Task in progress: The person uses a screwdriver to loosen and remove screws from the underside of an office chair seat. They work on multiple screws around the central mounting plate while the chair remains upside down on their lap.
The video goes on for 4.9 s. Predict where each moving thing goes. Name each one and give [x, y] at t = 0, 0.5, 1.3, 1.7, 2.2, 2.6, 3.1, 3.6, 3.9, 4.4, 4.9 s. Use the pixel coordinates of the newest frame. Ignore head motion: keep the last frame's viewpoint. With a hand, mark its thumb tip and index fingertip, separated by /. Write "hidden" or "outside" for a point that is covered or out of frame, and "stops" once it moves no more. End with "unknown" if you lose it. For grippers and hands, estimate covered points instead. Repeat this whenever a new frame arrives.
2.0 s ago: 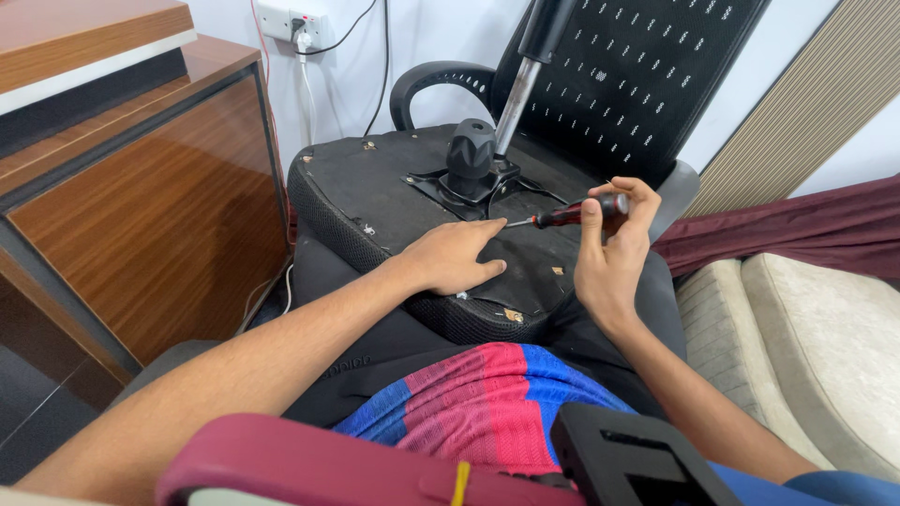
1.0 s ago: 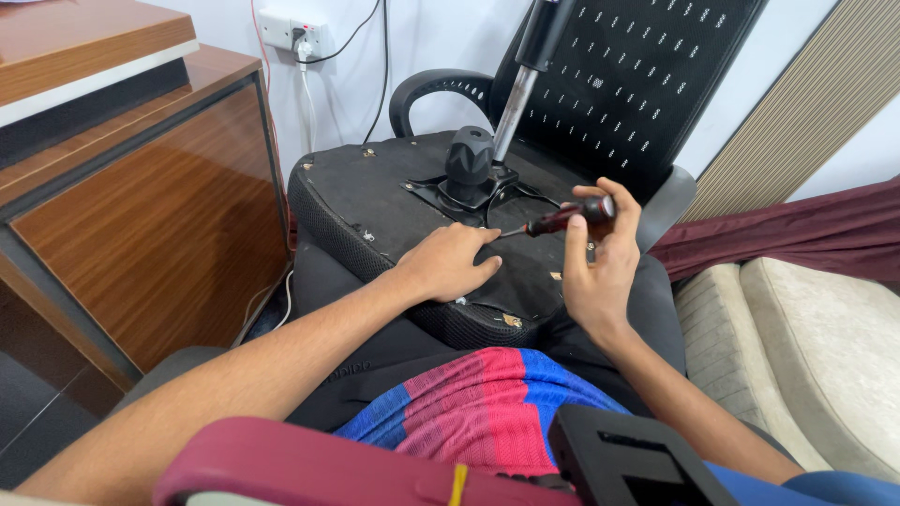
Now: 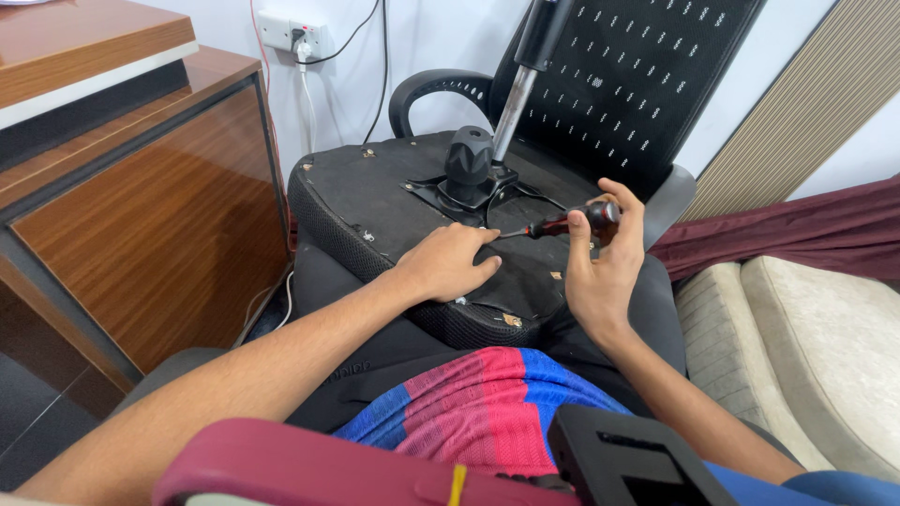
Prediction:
right hand: [577, 211]/[604, 185] [574, 213]/[589, 202] [578, 216]/[605, 186] [571, 214]/[591, 193] [570, 217]/[584, 197] [570, 227]/[581, 198] [568, 218]/[600, 182] [559, 222]/[592, 190] [568, 225]/[579, 199] [572, 225]/[591, 189] [562, 225]/[591, 186]

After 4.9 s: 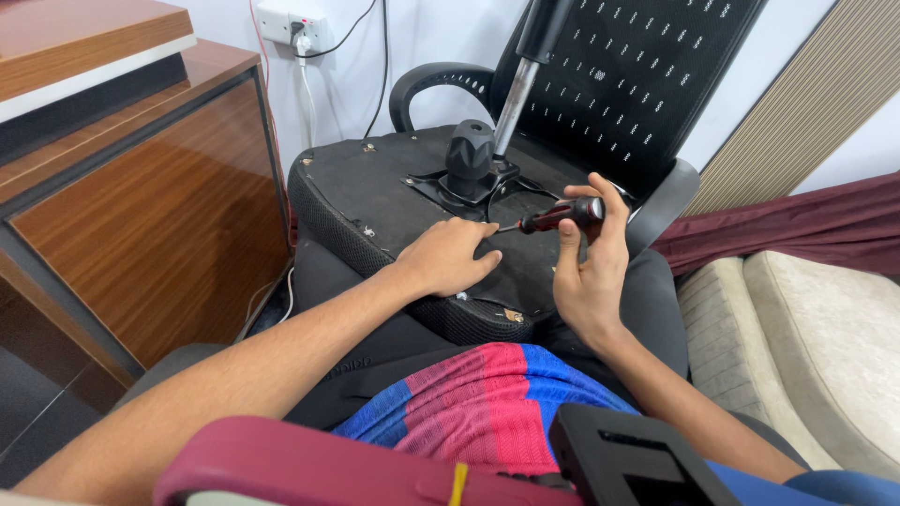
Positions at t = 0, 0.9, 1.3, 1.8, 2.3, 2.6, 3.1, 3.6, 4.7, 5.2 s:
right hand: [564, 219]/[594, 179] [559, 223]/[578, 204] [576, 222]/[590, 185] [566, 214]/[601, 174] [555, 216]/[582, 187] [571, 226]/[589, 185] [566, 219]/[595, 183] [546, 223]/[578, 190] [553, 228]/[572, 200] [568, 230]/[580, 188]

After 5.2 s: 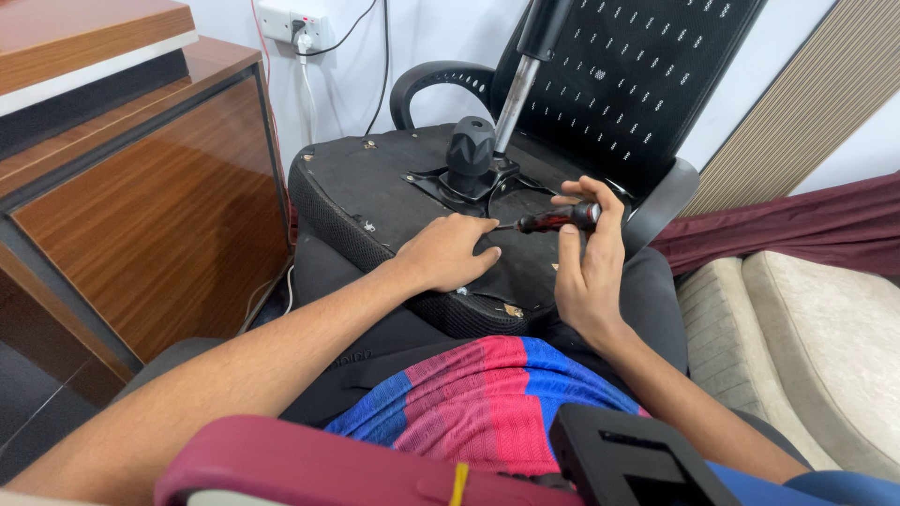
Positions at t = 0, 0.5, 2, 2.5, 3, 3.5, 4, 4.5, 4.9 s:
right hand: [570, 227]/[582, 185] [557, 217]/[589, 180] [560, 235]/[566, 190] [550, 225]/[576, 186] [536, 230]/[554, 193] [544, 224]/[559, 201] [550, 228]/[564, 205] [558, 233]/[563, 196] [550, 222]/[577, 183]

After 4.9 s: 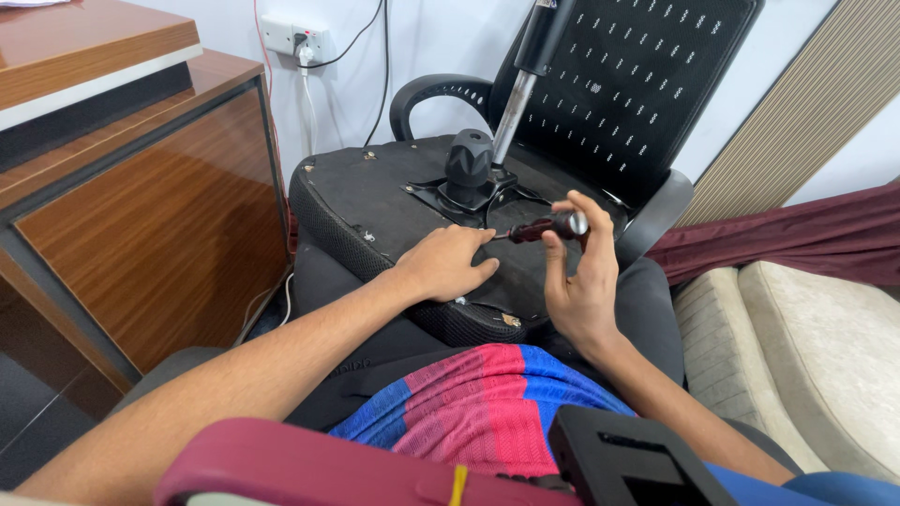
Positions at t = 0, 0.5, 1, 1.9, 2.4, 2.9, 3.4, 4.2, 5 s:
right hand: [547, 232]/[573, 194] [539, 235]/[558, 207] [541, 236]/[557, 215] [549, 233]/[576, 194] [540, 236]/[564, 201] [535, 241]/[550, 218] [543, 247]/[557, 214] [539, 236]/[558, 204] [545, 238]/[567, 197]

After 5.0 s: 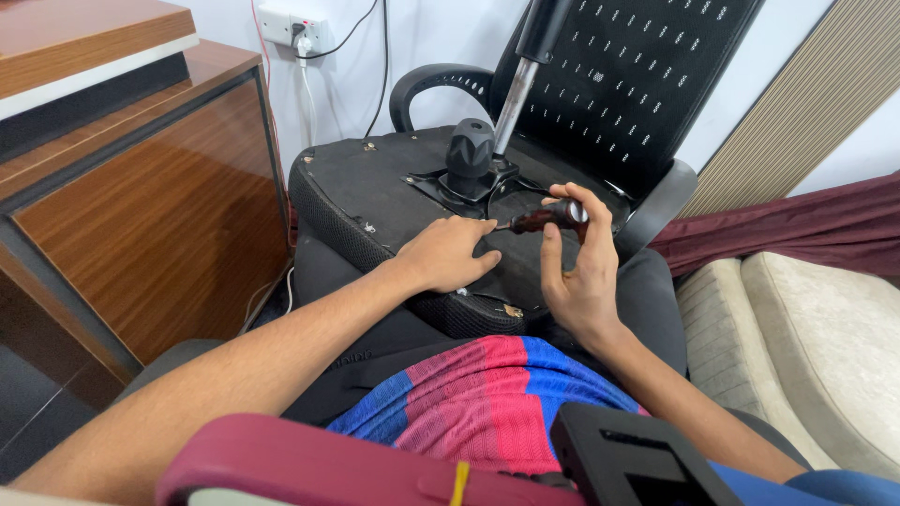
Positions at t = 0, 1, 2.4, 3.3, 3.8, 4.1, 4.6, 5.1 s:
right hand: [549, 229]/[571, 187] [539, 231]/[553, 206] [534, 233]/[551, 211] [532, 231]/[554, 202] [533, 233]/[552, 211] [535, 231]/[556, 195] [530, 232]/[551, 202] [534, 233]/[550, 207]

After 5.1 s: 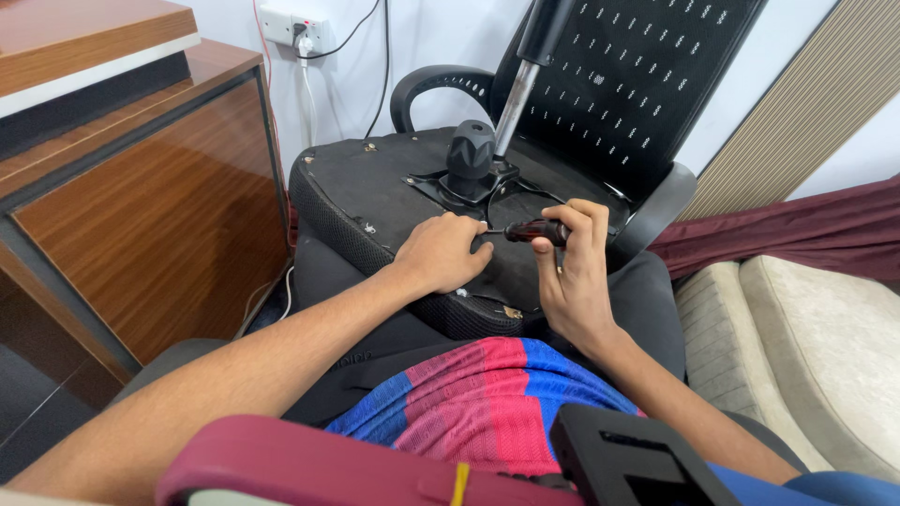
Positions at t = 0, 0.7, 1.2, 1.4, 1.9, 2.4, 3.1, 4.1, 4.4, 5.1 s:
right hand: [535, 236]/[551, 210] [533, 235]/[549, 209] [539, 240]/[554, 213] [536, 234]/[553, 205] [539, 237]/[555, 211] [555, 240]/[566, 195] [547, 242]/[565, 203] [552, 229]/[574, 188] [538, 227]/[557, 208] [544, 228]/[560, 204]

